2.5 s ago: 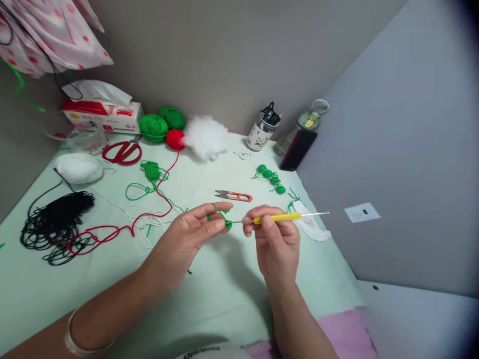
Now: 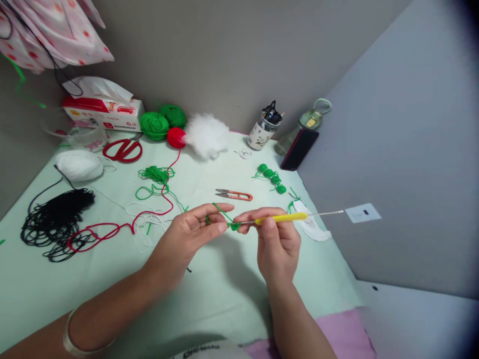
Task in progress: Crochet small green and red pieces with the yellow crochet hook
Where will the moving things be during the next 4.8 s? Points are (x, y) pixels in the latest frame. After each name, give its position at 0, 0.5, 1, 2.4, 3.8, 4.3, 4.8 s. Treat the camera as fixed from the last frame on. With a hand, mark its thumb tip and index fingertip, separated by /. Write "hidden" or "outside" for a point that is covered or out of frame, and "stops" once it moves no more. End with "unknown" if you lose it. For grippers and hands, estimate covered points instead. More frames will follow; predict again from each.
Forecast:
yellow crochet hook: (283, 217) (245, 277) (270, 233) (276, 215) (274, 225) (281, 215) (282, 212)
loose tangle of green yarn: (156, 175) (156, 175) (156, 175) (165, 189) (174, 197) stops
left hand: (229, 219)/(233, 209) (229, 219)/(230, 200) (232, 223)/(233, 207) (224, 215)/(227, 200) (232, 220)/(232, 201) (230, 218)/(231, 205) (230, 217)/(231, 207)
right hand: (266, 218)/(253, 218) (231, 237)/(218, 231) (247, 224)/(237, 221) (262, 213)/(251, 214) (251, 220)/(242, 215) (268, 214)/(254, 217) (270, 212)/(257, 216)

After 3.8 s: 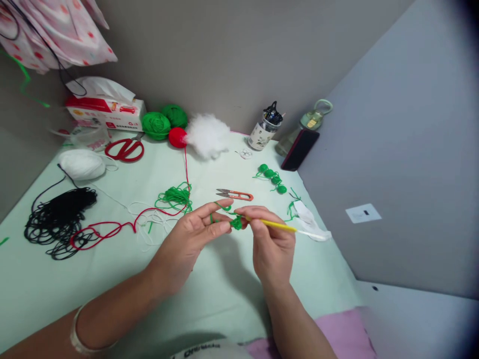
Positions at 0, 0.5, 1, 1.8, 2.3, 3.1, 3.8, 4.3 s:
yellow crochet hook: (275, 224) (281, 214) (282, 211) (265, 280) (284, 240) (281, 223) (267, 258) (272, 255)
small green crochet piece: (236, 222) (236, 227) (237, 225) (226, 224) (228, 221) (229, 221) (231, 227) (230, 226)
right hand: (251, 219)/(243, 214) (268, 213)/(255, 216) (271, 212)/(258, 215) (240, 245)/(228, 236) (256, 229)/(245, 223) (261, 222)/(250, 221) (239, 237)/(231, 225) (245, 235)/(235, 226)

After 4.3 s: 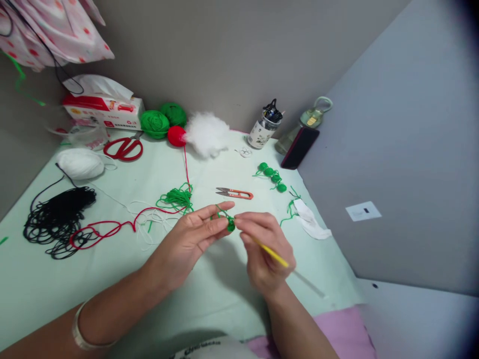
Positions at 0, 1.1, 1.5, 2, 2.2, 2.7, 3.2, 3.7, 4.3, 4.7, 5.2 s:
yellow crochet hook: (272, 253) (270, 235) (273, 214) (286, 222) (280, 265) (288, 238) (275, 231) (279, 245) (272, 227) (268, 231) (274, 243)
loose tangle of green yarn: (178, 197) (178, 197) (178, 197) (178, 197) (178, 197) (178, 197) (178, 197) (178, 197) (178, 197) (178, 197) (199, 209)
left hand: (229, 216)/(233, 203) (230, 220)/(226, 194) (229, 215)/(233, 202) (228, 213)/(230, 204) (229, 216)/(229, 204) (224, 214)/(229, 201) (228, 215)/(232, 207) (225, 214)/(229, 198) (230, 219)/(236, 203) (236, 226)/(235, 204) (236, 226)/(242, 208)
right hand: (245, 233)/(235, 224) (245, 224)/(235, 218) (259, 212)/(251, 211) (265, 221)/(252, 218) (249, 244)/(238, 233) (262, 229)/(250, 222) (253, 225)/(243, 222) (250, 230)/(242, 222) (250, 223)/(242, 217) (243, 224)/(236, 219) (246, 228)/(239, 219)

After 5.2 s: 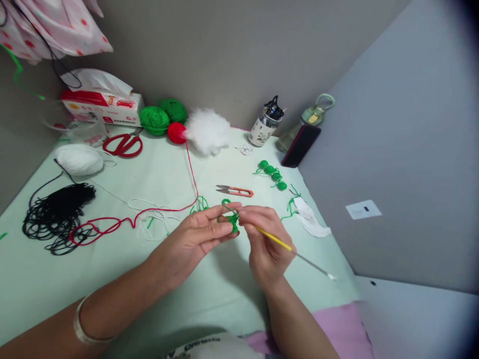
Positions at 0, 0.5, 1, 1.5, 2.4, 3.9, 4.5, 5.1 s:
yellow crochet hook: (275, 239) (273, 210) (270, 215) (280, 221) (285, 227) (258, 263) (267, 223) (276, 209)
small green crochet piece: (234, 223) (226, 220) (227, 221) (227, 221) (224, 220) (231, 218) (227, 215) (219, 218)
loose tangle of green yarn: (199, 205) hidden hidden hidden hidden hidden hidden (210, 234)
left hand: (236, 223)/(243, 205) (232, 221)/(235, 197) (233, 214)/(237, 202) (230, 213)/(233, 207) (226, 211)/(230, 211) (234, 224)/(226, 190) (231, 217)/(228, 191) (226, 207)/(228, 193)
right hand: (246, 224)/(239, 216) (262, 209)/(251, 209) (255, 212)/(243, 208) (261, 213)/(251, 208) (264, 220)/(249, 216) (239, 232)/(231, 223) (245, 217)/(240, 212) (265, 207)/(253, 207)

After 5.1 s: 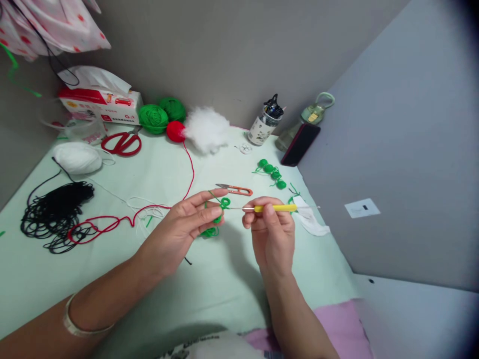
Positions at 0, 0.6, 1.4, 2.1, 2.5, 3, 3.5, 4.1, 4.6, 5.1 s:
yellow crochet hook: (276, 207) (273, 218) (277, 208) (284, 234) (289, 226) (258, 250) (272, 220) (254, 247) (277, 205) (282, 223)
small green crochet piece: (219, 216) (231, 215) (232, 217) (229, 217) (227, 212) (226, 222) (225, 219) (227, 218) (235, 218) (230, 219)
left hand: (226, 206)/(228, 192) (233, 219)/(232, 193) (229, 214)/(231, 194) (230, 218)/(229, 190) (229, 212)/(234, 197) (232, 212)/(232, 196) (230, 213)/(228, 190) (234, 215)/(229, 189) (232, 216)/(236, 200) (228, 217)/(230, 199)
right hand: (265, 206)/(253, 205) (253, 214)/(242, 209) (263, 206)/(249, 210) (254, 227)/(241, 220) (259, 220)/(246, 216) (238, 226)/(227, 218) (248, 217)/(237, 214) (238, 223)/(229, 215) (265, 204)/(251, 210) (257, 221)/(242, 217)

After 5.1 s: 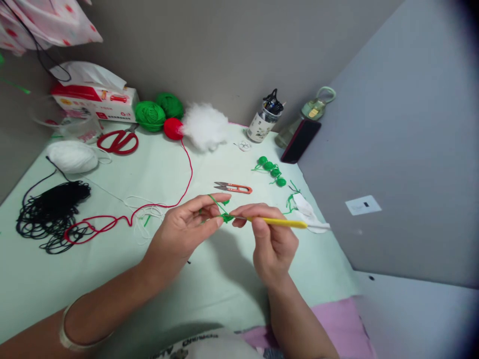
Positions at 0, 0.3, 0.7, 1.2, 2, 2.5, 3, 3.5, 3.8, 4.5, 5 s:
yellow crochet hook: (281, 221) (238, 264) (271, 225) (281, 213) (246, 250) (275, 206) (258, 266) (273, 220) (274, 205) (258, 262) (273, 220)
right hand: (254, 220)/(240, 216) (233, 232)/(215, 224) (247, 217)/(236, 213) (259, 211)/(248, 209) (233, 224)/(223, 214) (262, 205)/(248, 208) (233, 233)/(221, 224) (253, 216)/(240, 214) (262, 205)/(248, 209) (235, 231)/(221, 224) (252, 214)/(240, 212)

